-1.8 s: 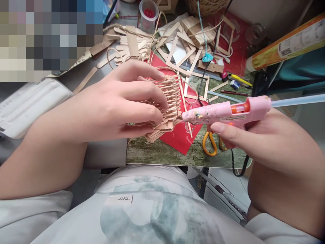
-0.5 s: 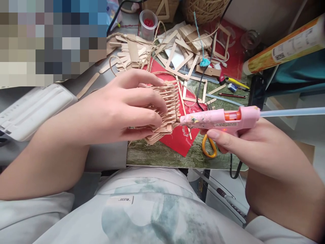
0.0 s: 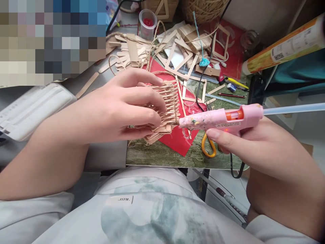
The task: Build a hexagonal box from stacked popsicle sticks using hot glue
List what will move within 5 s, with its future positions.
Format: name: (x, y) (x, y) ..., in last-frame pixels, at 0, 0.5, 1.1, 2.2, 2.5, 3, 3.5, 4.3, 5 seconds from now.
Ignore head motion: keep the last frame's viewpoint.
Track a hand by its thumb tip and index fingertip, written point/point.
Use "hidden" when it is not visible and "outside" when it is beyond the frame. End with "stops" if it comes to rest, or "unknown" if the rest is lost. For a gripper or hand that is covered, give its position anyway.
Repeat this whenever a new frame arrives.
pink hot glue gun: (226, 119) (222, 117) (219, 122) (218, 121) (217, 120) (220, 116) (233, 119) (206, 121) (199, 117)
left hand: (150, 132)/(158, 123) (152, 133)/(157, 126) (152, 131)/(156, 124) (153, 130)/(155, 124) (154, 131)/(155, 126) (155, 126)/(155, 126) (152, 127)/(151, 122) (148, 125)/(158, 122) (144, 122)/(156, 123)
right hand: (205, 132)/(197, 133) (203, 127)/(190, 120) (200, 131)/(189, 119) unknown

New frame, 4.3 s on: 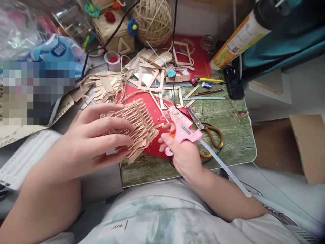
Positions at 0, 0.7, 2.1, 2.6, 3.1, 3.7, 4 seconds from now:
pink hot glue gun: (181, 128) (175, 126) (175, 127) (183, 131) (197, 142) (185, 135) (183, 133)
hexagonal popsicle stick box: (132, 129) (131, 130) (131, 130) (131, 129) (128, 133) (125, 135) (125, 135)
left hand: (126, 147)/(131, 144) (123, 145)/(130, 145) (121, 148)/(127, 150) (124, 148)/(127, 147) (124, 149)/(126, 148) stops
right hand: (162, 135)/(168, 133) (156, 131)/(161, 130) (157, 131)/(159, 131) (162, 136)/(167, 135) (179, 150)/(179, 149) (170, 144)/(162, 136) (168, 144)/(159, 136)

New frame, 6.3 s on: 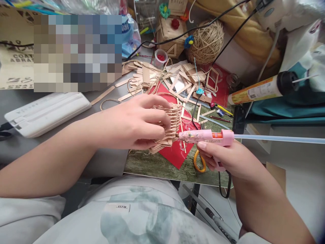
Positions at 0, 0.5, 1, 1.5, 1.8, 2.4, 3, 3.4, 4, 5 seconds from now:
pink hot glue gun: hidden (209, 141) (203, 147) (205, 143) (205, 143) (205, 143) (227, 135) (196, 136) (192, 135) (204, 137)
left hand: (159, 140)/(157, 139) (159, 140)/(155, 140) (160, 141)/(156, 140) (160, 141)/(156, 139) (159, 141)/(156, 139) (159, 141)/(155, 140) (157, 139)/(159, 138) (157, 137)/(164, 138) (152, 136)/(163, 140) (153, 136)/(162, 139)

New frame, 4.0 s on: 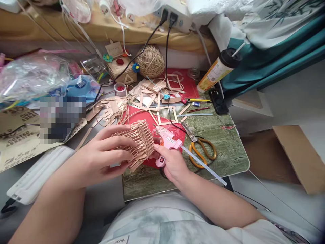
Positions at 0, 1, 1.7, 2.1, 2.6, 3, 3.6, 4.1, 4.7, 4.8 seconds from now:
pink hot glue gun: (168, 140) (177, 138) (177, 154) (181, 154) (176, 152) (178, 148) (181, 145) (180, 147) (180, 151) (180, 152)
right hand: (154, 145)/(152, 139) (166, 141)/(166, 142) (169, 160)/(173, 165) (172, 162)/(172, 161) (166, 161)/(166, 158) (167, 157)/(160, 148) (169, 154)/(168, 155) (167, 155)/(163, 147) (167, 158)/(166, 151) (166, 159)/(165, 151)

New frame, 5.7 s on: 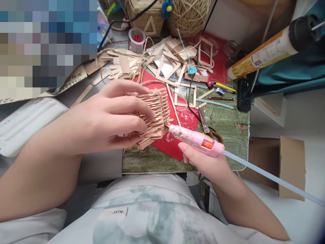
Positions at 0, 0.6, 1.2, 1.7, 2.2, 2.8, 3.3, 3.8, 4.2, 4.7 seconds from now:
pink hot glue gun: (200, 142) (202, 139) (205, 139) (203, 138) (202, 137) (202, 135) (204, 124) (204, 124) (204, 122) (205, 126)
right hand: (177, 142)/(172, 134) (175, 142)/(171, 129) (181, 143)/(176, 132) (181, 143)/(180, 135) (180, 140)/(173, 132) (189, 146)/(179, 129) (191, 133)/(186, 138) (188, 130)/(181, 127) (189, 128)/(178, 130) (189, 133)/(180, 128)

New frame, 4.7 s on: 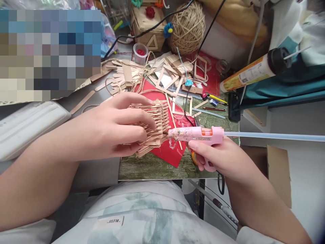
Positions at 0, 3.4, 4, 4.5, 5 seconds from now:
pink hot glue gun: (200, 136) (199, 139) (195, 140) (198, 135) (199, 130)

